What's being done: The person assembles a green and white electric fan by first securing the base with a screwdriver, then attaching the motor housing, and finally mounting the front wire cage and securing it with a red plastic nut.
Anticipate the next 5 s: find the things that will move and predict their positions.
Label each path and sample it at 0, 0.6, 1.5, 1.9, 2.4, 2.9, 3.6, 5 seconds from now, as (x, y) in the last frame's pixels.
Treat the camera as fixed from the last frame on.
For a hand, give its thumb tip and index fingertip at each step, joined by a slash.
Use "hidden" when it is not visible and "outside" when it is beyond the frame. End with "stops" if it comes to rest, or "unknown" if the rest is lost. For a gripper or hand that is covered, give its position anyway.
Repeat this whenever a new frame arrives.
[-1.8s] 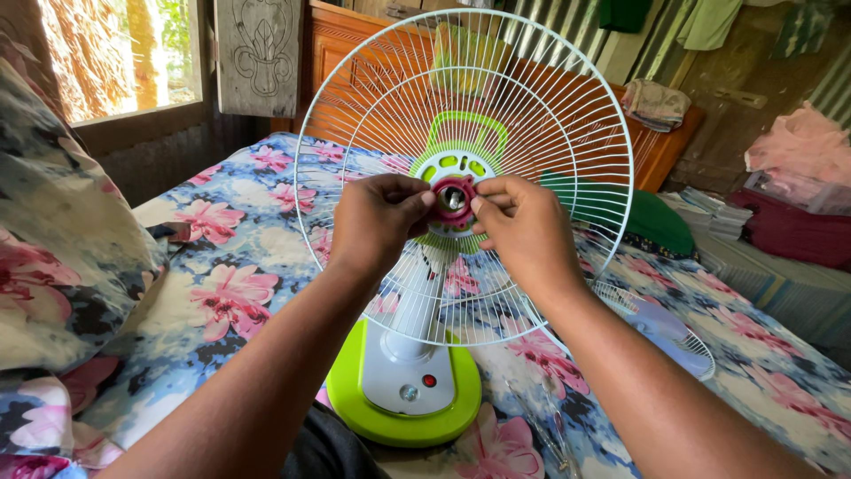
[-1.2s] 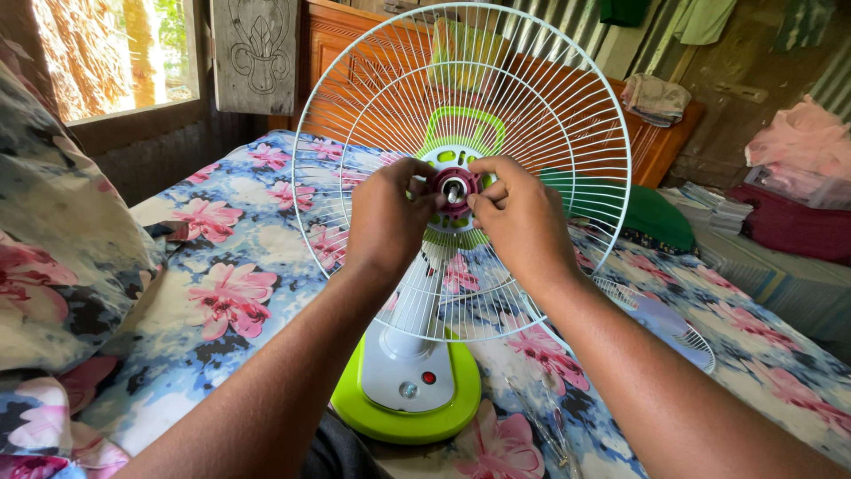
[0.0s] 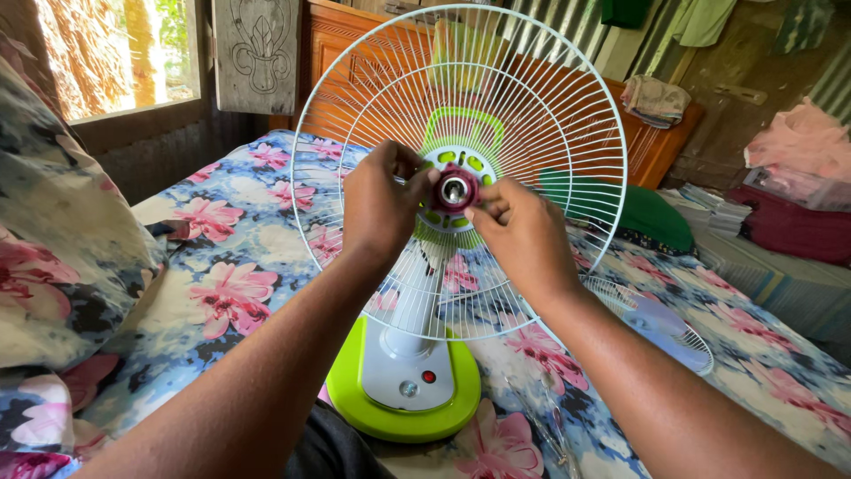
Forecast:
green and white table fan: (436, 253) (436, 253) (422, 248) (414, 247) (422, 240) (421, 240) stops
left hand: (434, 175)/(418, 170) (427, 203)/(428, 163) (340, 137)/(339, 119) (335, 135)/(337, 119) (338, 135)/(339, 121) (332, 136)/(335, 123) (334, 137)/(337, 122) (334, 140)/(336, 130)
right hand: (468, 214)/(480, 196) (465, 212)/(478, 173) (435, 199)/(482, 175) (443, 168)/(489, 208) (487, 173)/(488, 213) (483, 187)/(460, 223) (477, 166)/(489, 216) (483, 193)/(462, 225)

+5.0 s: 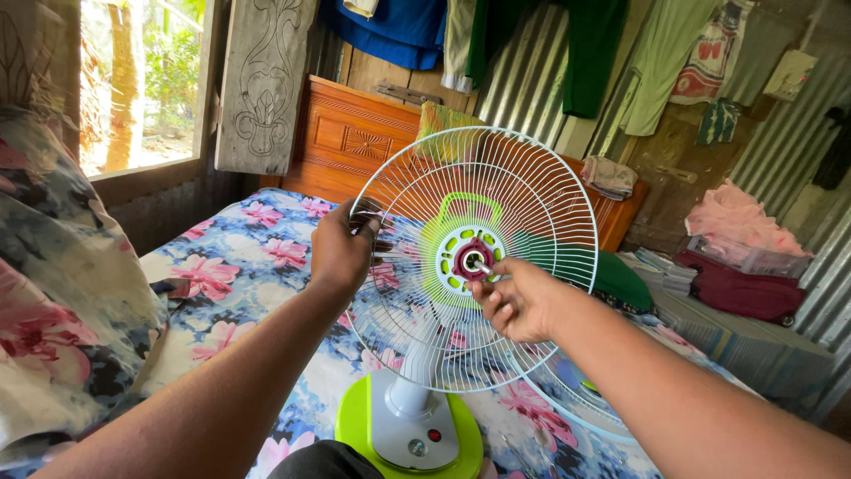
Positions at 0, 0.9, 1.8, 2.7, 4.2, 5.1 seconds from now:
left hand: (378, 220)/(379, 211) (380, 220)/(381, 207) (382, 220)/(381, 207) (379, 217)/(379, 204) (367, 272)/(365, 280) (481, 406)/(478, 427)
right hand: (493, 263)/(476, 290) (474, 247)/(499, 284) (472, 242)/(491, 276) (495, 252)/(468, 288) (533, 449)/(525, 452) outside

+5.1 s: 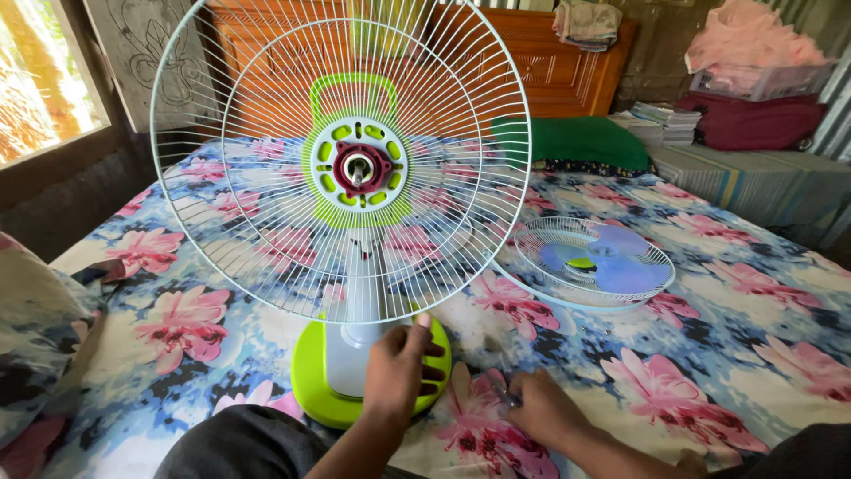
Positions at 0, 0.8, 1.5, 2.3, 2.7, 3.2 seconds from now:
green and white table fan: (360, 239) (360, 241) (348, 214) (344, 193) (348, 192) (356, 189)
white front wire cage: (585, 261) (585, 261) (585, 261) (585, 261) (585, 261) (604, 274)
clear-handled screwdriver: (509, 395) (452, 419) (449, 392) (460, 393) (480, 410) (487, 421)
left hand: (424, 320)/(432, 340) (438, 405)/(434, 350) (422, 374)/(420, 327) (398, 331)/(409, 295) (405, 337)/(411, 297) (473, 425)/(496, 396)
right hand: (508, 414)/(514, 394) (446, 430)/(462, 380) (442, 422)/(457, 389) (462, 411)/(465, 374) (593, 310)/(608, 287) (610, 318)/(621, 321)

